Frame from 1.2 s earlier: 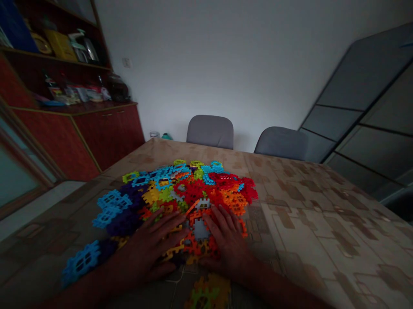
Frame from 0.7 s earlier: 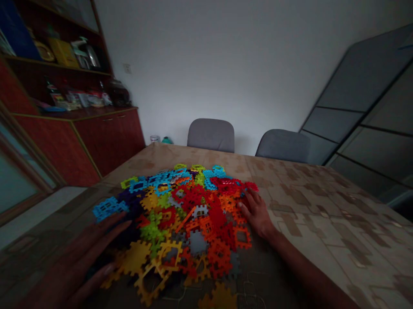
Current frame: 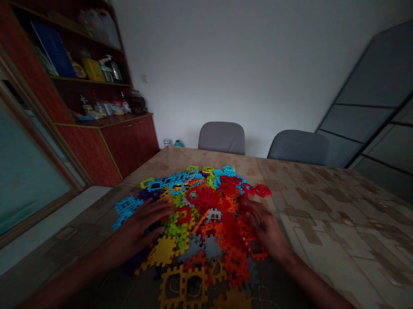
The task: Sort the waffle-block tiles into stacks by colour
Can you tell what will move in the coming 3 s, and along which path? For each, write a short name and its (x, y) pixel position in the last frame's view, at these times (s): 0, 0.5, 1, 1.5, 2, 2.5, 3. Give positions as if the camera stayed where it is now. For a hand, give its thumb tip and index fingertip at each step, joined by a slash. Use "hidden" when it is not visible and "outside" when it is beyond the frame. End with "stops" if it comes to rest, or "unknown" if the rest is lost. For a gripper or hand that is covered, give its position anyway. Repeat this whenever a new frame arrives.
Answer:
green triangular tile: hidden hidden (179, 229) (256, 247) (324, 288) (345, 292) (327, 281)
green cut-out tile: hidden hidden (167, 235) (181, 264) outside outside outside
left hand: (162, 227)/(173, 211) (170, 227)/(179, 213) (171, 226)/(178, 211) (180, 267)/(197, 242) outside outside outside
right hand: (245, 214)/(239, 206) (190, 249)/(188, 234) (187, 237)/(182, 230) (272, 255)/(266, 248) (341, 287)/(332, 277) outside/(385, 294) (330, 288)/(313, 274)

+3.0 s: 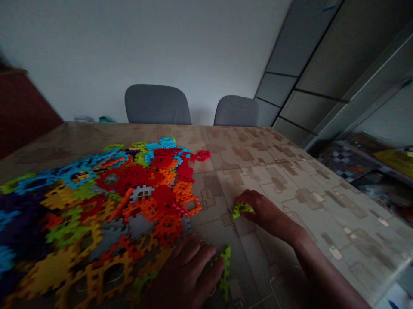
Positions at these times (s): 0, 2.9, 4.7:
green triangular tile: (241, 209) (217, 252) (216, 249)
green cut-out tile: (225, 270) (160, 294) hidden
left hand: outside/(224, 265) (144, 286)/(180, 259) outside/(169, 294)
right hand: (244, 212)/(234, 208) (233, 264)/(219, 234) (228, 250)/(210, 242)

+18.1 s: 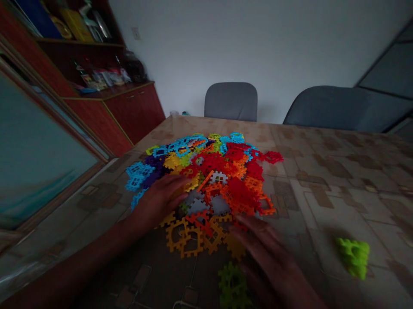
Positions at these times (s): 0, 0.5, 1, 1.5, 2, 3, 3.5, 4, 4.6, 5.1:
pile of mixed-colour waffle tiles: (200, 180) (196, 175) (196, 176) (192, 173) stops
green square window tile: (234, 288) (234, 288) (234, 288) (234, 288) (234, 288) (234, 288) (234, 288) (237, 259) (238, 256) (244, 252)
green triangular tile: (236, 284) (236, 284) (236, 284) (236, 284) (236, 284) (236, 284) (239, 283) (244, 258) (250, 258) (275, 242)
solid green square tile: hidden hidden (182, 197) (183, 197) (184, 196) (186, 203) (190, 206) (186, 206) (206, 223) (221, 262)
left hand: (186, 194)/(191, 183) (181, 201)/(193, 196) (180, 200)/(188, 192) (180, 198)/(191, 195) (187, 201)/(190, 191) (187, 205)/(194, 195) (188, 204)/(191, 199) (185, 209)/(196, 186) (200, 233)/(204, 196) (212, 270)/(231, 241)
right hand: (243, 254)/(230, 225) (224, 220)/(219, 193) (228, 204)/(221, 188) (216, 232)/(215, 195) (218, 215)/(217, 190) (236, 208)/(224, 207) (237, 307)/(225, 259) (240, 278)/(234, 244) (247, 275)/(238, 241) (290, 247)/(262, 230)

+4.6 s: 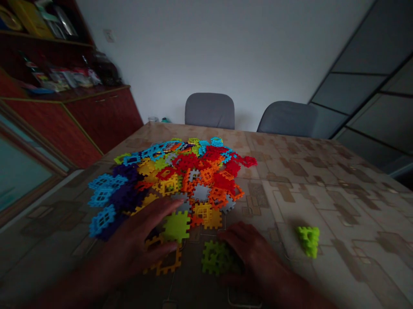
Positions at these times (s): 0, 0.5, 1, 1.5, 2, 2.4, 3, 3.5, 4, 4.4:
pile of mixed-colour waffle tiles: (171, 182) (171, 182) (174, 184) (174, 188) (174, 189) (172, 190) stops
green square window tile: (215, 257) (220, 253) (220, 253) (221, 254) (231, 241) stops
green triangular tile: (226, 257) (248, 239) hidden hidden hidden hidden hidden hidden (248, 243) (255, 238)
solid green square tile: (177, 226) (195, 264) stops
bunch of green cut-out tiles: hidden hidden hidden (165, 168) (166, 175) (158, 185) (172, 182) (171, 183) (167, 185) (210, 266)
left hand: (177, 242)/(182, 203) (191, 278)/(209, 245) (175, 174)/(176, 166) (161, 190)/(165, 185) (165, 191)/(175, 169) (163, 193)/(174, 181) (175, 192)/(182, 178) (171, 185)/(180, 168) (171, 194)/(174, 169) (198, 273)/(213, 232)
right hand: (226, 276)/(216, 244) (262, 241)/(238, 230) (231, 243)/(211, 236) (231, 261)/(214, 229) (240, 238)/(225, 225) (234, 247)/(219, 229) (236, 236)/(221, 226) (236, 235)/(221, 228) (251, 256)/(234, 225) (248, 244)/(235, 225)

